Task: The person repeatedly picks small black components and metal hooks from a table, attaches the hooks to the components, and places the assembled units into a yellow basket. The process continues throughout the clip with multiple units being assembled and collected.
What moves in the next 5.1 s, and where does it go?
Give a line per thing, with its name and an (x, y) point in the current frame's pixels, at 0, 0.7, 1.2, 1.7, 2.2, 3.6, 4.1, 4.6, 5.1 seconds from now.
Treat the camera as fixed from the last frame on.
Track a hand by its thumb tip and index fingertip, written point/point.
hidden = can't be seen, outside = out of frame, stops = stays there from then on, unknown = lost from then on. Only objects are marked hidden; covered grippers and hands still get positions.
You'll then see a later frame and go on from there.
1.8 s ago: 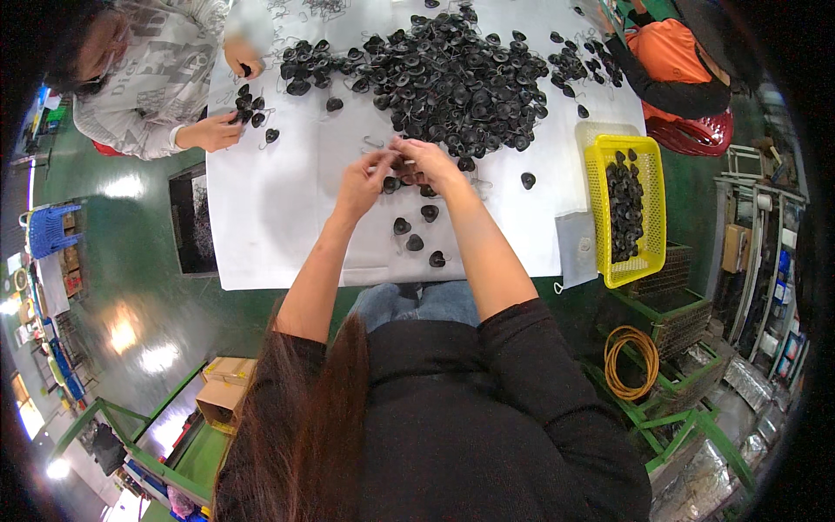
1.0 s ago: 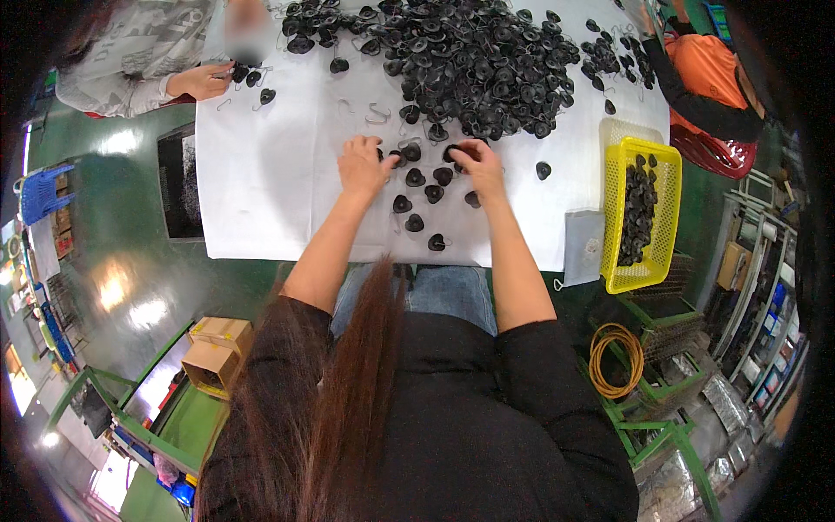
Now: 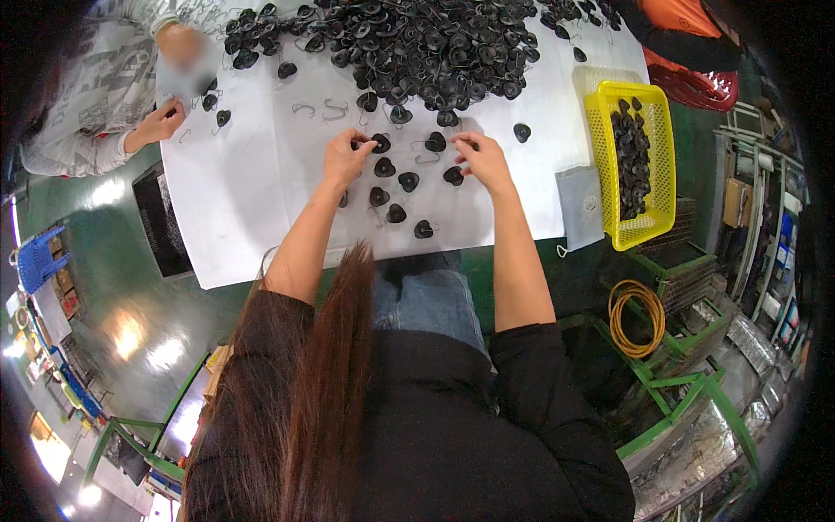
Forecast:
black rounded triangular component: (522, 132) (522, 132) (523, 134) (505, 195) (476, 196) (437, 170) hidden hidden hidden
black rounded triangular component: (423, 230) (423, 230) (423, 230) (423, 230) (423, 230) (423, 230) (423, 230) (423, 230) (405, 203)
black rounded triangular component: (397, 213) (397, 213) (397, 213) (397, 213) (397, 213) (397, 213) (397, 213) (392, 214) (367, 209)
black rounded triangular component: (408, 181) (408, 181) (408, 181) (408, 181) (408, 181) (409, 148) hidden hidden hidden
black rounded triangular component: (453, 175) (453, 175) (453, 175) (453, 175) (459, 182) (432, 146) hidden hidden hidden
black rounded triangular component: (380, 142) (378, 153) (364, 149) (349, 145) (334, 141) hidden hidden hidden hidden
black rounded triangular component: (436, 142) (391, 130) hidden hidden hidden hidden hidden hidden hidden
left hand: (375, 142)/(365, 136) (375, 116)/(393, 122) (386, 127)/(384, 132) (431, 141)/(424, 137) (342, 111)/(347, 119) (398, 189)/(392, 184) (635, 156)/(622, 142) (395, 231)/(384, 219) (398, 205)/(394, 198)
right hand: (452, 140)/(452, 135) (399, 122)/(407, 123) (511, 135)/(532, 133) (497, 171)/(493, 166) (460, 180)/(456, 178) (412, 146)/(419, 150) (636, 164)/(636, 163) (456, 222)/(454, 208) (410, 207)/(414, 195)

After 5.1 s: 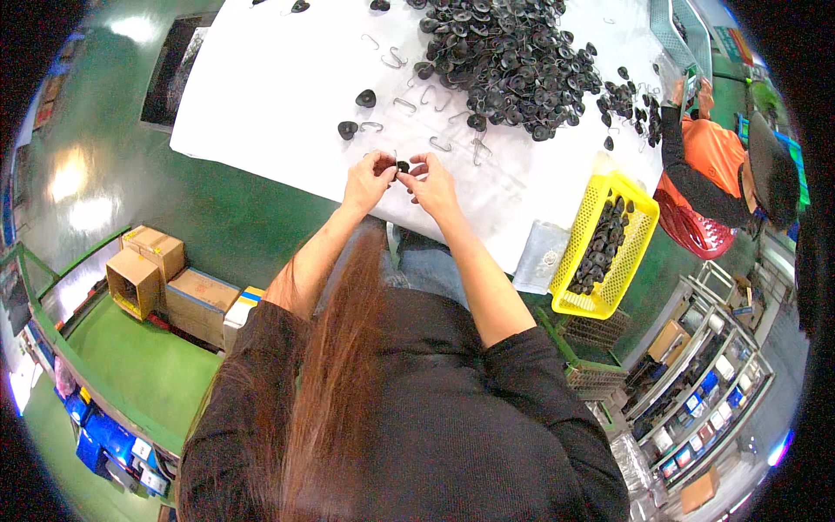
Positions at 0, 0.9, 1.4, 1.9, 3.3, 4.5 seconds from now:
black rounded triangular component: (402, 167) (385, 172) (385, 169) (394, 173) hidden hidden
black rounded triangular component: (366, 153) (332, 120) hidden hidden hidden hidden
black rounded triangular component: (347, 129) (350, 131) (348, 105) (360, 108) hidden hidden
left hand: (392, 167)/(392, 160) (343, 104)/(348, 112) (360, 112)/(354, 104) (373, 111)/(369, 102) (372, 94)/(375, 72) (421, 105)/(418, 104)
right hand: (402, 174)/(410, 168) (396, 165)/(414, 161) (385, 177)/(391, 161) (396, 170)/(397, 156) (607, 255)/(618, 251) (526, 166)/(523, 159)

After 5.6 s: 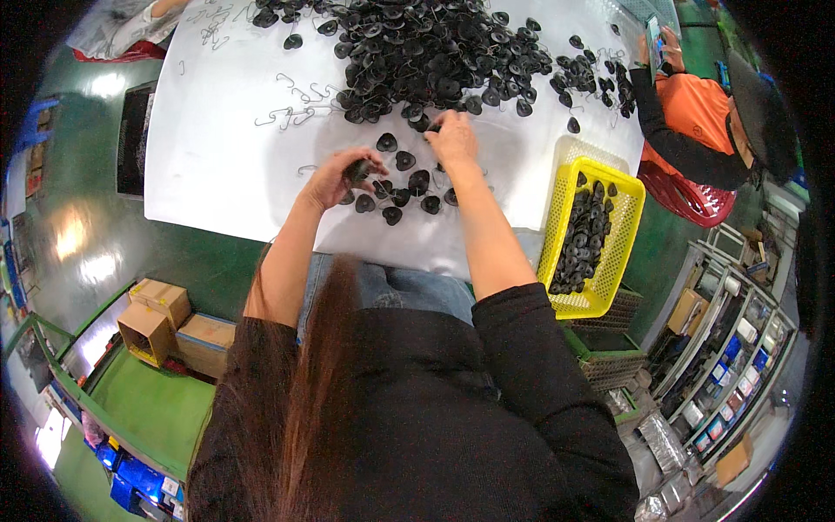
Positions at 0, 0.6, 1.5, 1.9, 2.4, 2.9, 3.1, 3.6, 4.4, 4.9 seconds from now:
black rounded triangular component: hidden hidden hidden (405, 161) (405, 161) (405, 161) (405, 161) (403, 160) (435, 144) hidden
left hand: (367, 151)/(377, 157) (423, 139)/(430, 148) (411, 142)/(408, 144) (369, 132)/(378, 134) (388, 148)/(374, 141) (367, 137)/(374, 138) (393, 129)/(387, 130) (371, 121)/(371, 119) (358, 141)/(361, 142) (349, 152)/(349, 151)
right hand: (434, 130)/(443, 123) (444, 149)/(443, 146) (440, 166)/(443, 166) (437, 146)/(449, 137) (434, 142)/(441, 135) (466, 167)/(474, 156) (484, 155)/(475, 152) (404, 146)/(410, 145) (426, 138)/(425, 142) (394, 140)/(404, 130)

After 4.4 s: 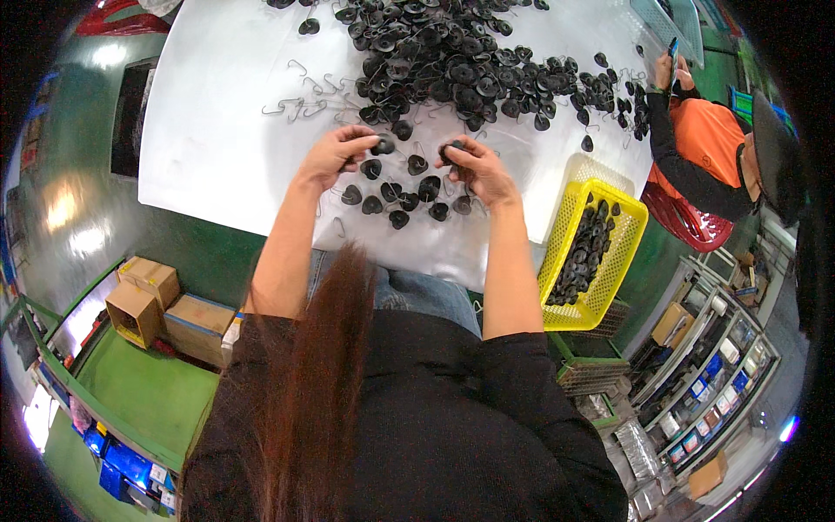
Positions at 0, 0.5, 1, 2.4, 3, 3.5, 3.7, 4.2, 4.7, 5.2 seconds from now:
left hand: (371, 140)/(373, 141) (359, 150)/(359, 149) (372, 168)/(360, 167) (624, 251)/(607, 240) (421, 185)/(417, 169) (401, 171)/(403, 157) (375, 146)/(378, 139) (354, 150)/(355, 142) (363, 161)/(370, 161) (447, 189)/(452, 195)
right hand: (442, 146)/(440, 148) (407, 141)/(417, 131) (458, 169)/(475, 161) (599, 266)/(594, 267) (457, 176)/(469, 170) (444, 189)/(457, 186) (440, 190)/(446, 184) (410, 162)/(423, 160) (477, 219)/(479, 224) (454, 220)/(461, 219)

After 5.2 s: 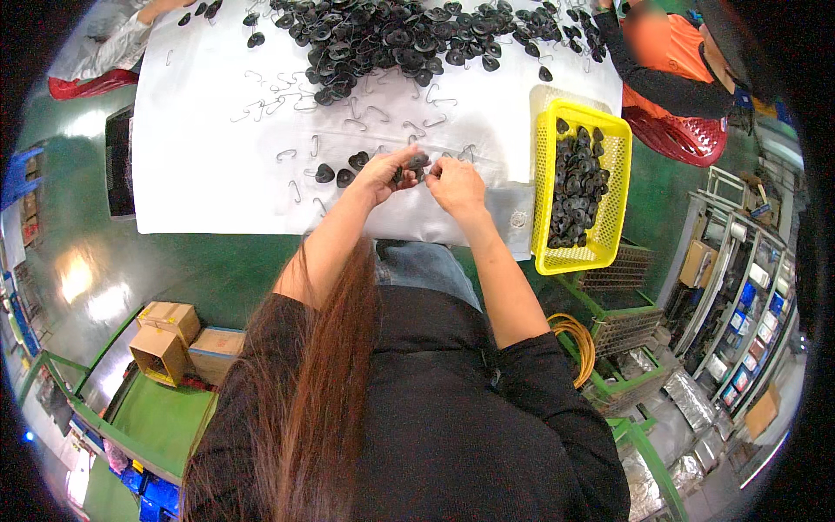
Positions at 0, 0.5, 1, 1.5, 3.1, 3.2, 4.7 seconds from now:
black rounded triangular component: (370, 184) (370, 184) (370, 184) (370, 184) (370, 184) (327, 176) (330, 180)
black rounded triangular component: (378, 173) (378, 173) (378, 173) (378, 173) (378, 173) (378, 173) (394, 179)
black rounded triangular component: (413, 173) (412, 174) (447, 181) hidden (400, 168) (404, 170) hidden
left hand: (414, 146)/(422, 153) (320, 125)/(329, 128) (362, 147)/(361, 150) (348, 147)/(345, 153) (303, 178)/(309, 182) (322, 180)/(325, 184) (339, 179)/(338, 172)
right hand: (429, 175)/(437, 173) (410, 175)/(429, 170) (448, 163)/(440, 167) (357, 142)/(371, 128) (391, 156)/(387, 158) (400, 156)/(396, 159) (406, 158)/(413, 164)

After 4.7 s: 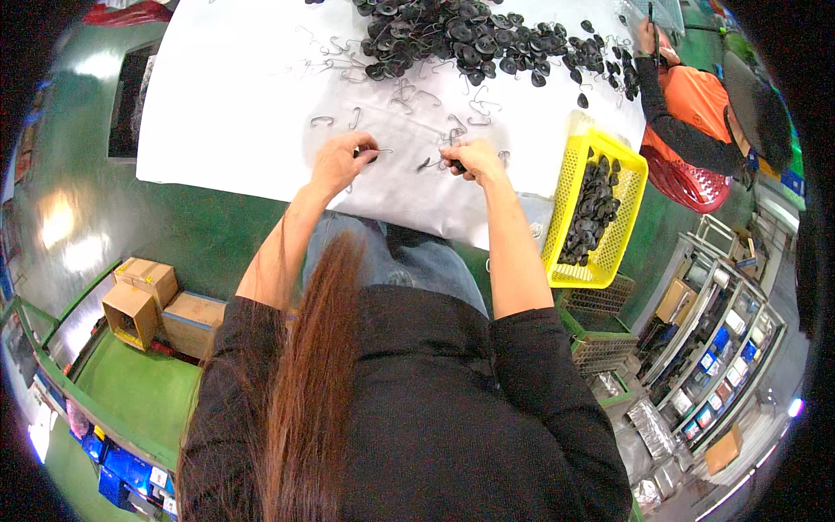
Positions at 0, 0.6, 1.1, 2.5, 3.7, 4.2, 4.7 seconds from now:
black rounded triangular component: (361, 153) (372, 147) (561, 190) hidden hidden hidden hidden
black rounded triangular component: (425, 164) (454, 149) (575, 187) hidden hidden hidden hidden
bunch of metal hooks: (334, 60) (334, 60) (334, 60) (334, 60) (263, 52) (232, 80) (218, 68)
left hand: (373, 153)/(373, 146) (372, 158)/(362, 137) (530, 171)/(529, 172) (349, 168)/(350, 135) (306, 55)/(306, 29) (252, 171)/(263, 145) (261, 48)/(268, 25)
right hand: (442, 146)/(447, 153) (461, 150)/(480, 139) (555, 182)/(549, 181) (463, 152)/(472, 142) (470, 242)/(471, 237) (452, 267)/(454, 262) (444, 270)/(448, 267)

